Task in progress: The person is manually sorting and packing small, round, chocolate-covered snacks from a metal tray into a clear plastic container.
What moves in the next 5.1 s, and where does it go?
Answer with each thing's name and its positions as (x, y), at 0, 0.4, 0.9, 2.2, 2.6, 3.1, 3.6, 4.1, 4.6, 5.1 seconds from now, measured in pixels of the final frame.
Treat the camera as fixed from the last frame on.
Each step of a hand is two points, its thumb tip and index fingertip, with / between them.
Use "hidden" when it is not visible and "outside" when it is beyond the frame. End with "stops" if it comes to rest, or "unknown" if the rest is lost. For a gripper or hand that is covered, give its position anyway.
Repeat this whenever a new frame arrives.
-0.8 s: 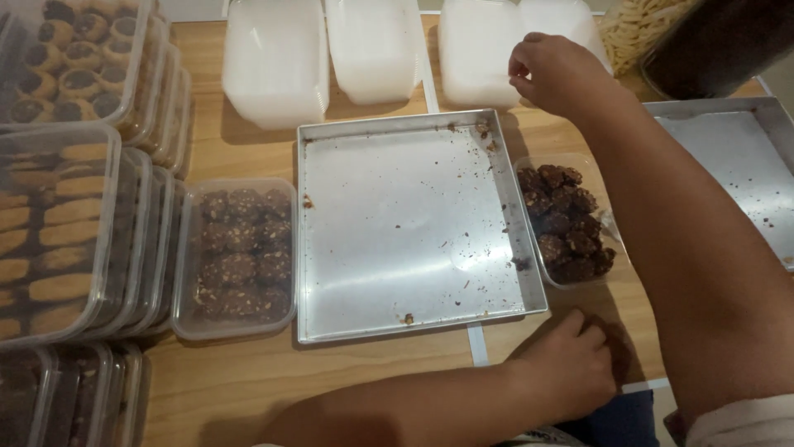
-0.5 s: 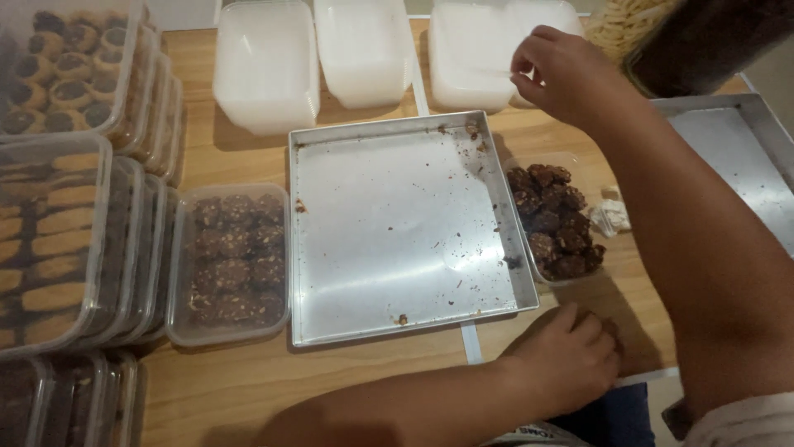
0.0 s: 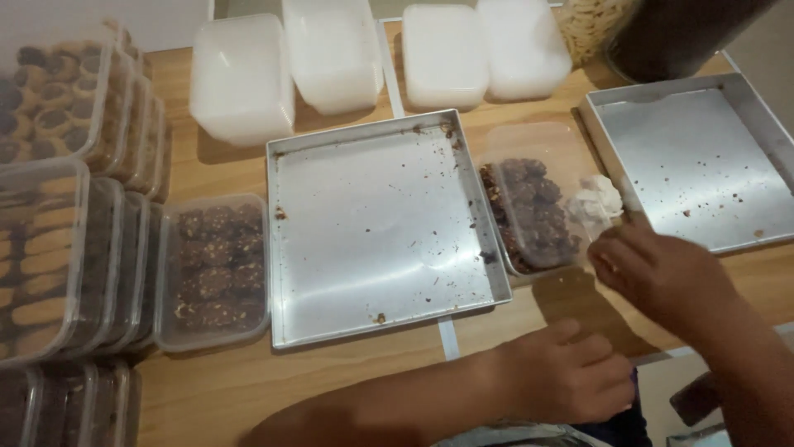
clear plastic container of chocolate snacks: (530, 216) (530, 216) (530, 216) (530, 216) (530, 216) (530, 216) (530, 216) (555, 263) (570, 254) (369, 295)
clear plastic lid: (540, 190) (534, 203) (540, 211) (568, 234) (572, 237) (569, 242) (573, 242) (555, 258) (572, 249) (367, 289)
left hand: (641, 386)/(606, 385) (585, 247)/(575, 225) (564, 236)/(529, 183) (610, 258)/(582, 175) (624, 262)/(606, 184) (612, 256)/(594, 193) (611, 257)/(591, 194) (566, 221)/(542, 181) (577, 177)/(548, 187) (303, 344)/(320, 302)
right hand: (597, 258)/(600, 255) (593, 284)/(591, 274) (585, 271)/(584, 258) (602, 299)/(612, 282) (606, 303)/(621, 275) (575, 340)/(586, 310) (609, 319)/(615, 291) (607, 324)/(619, 299) (627, 339)/(638, 305) (638, 308)/(632, 292)

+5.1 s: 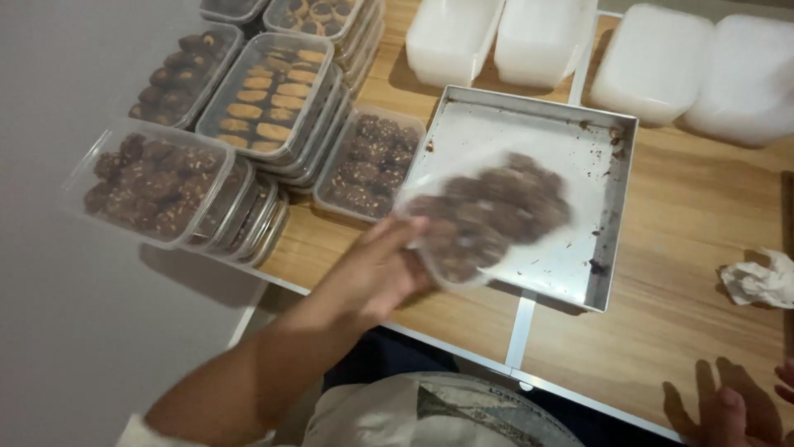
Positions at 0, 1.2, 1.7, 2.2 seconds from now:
clear plastic container of chocolate snacks: (488, 215) (397, 153) stops
clear plastic lid: (488, 211) (396, 149) stops
crumpled white tissue: (759, 281) (704, 275) (695, 355) (717, 291)
left hand: (424, 222)/(442, 208) (596, 268)/(575, 178) outside outside
right hand: (740, 387)/(742, 372) (734, 277)/(706, 268) (782, 344)/(782, 263) outside/(792, 287)

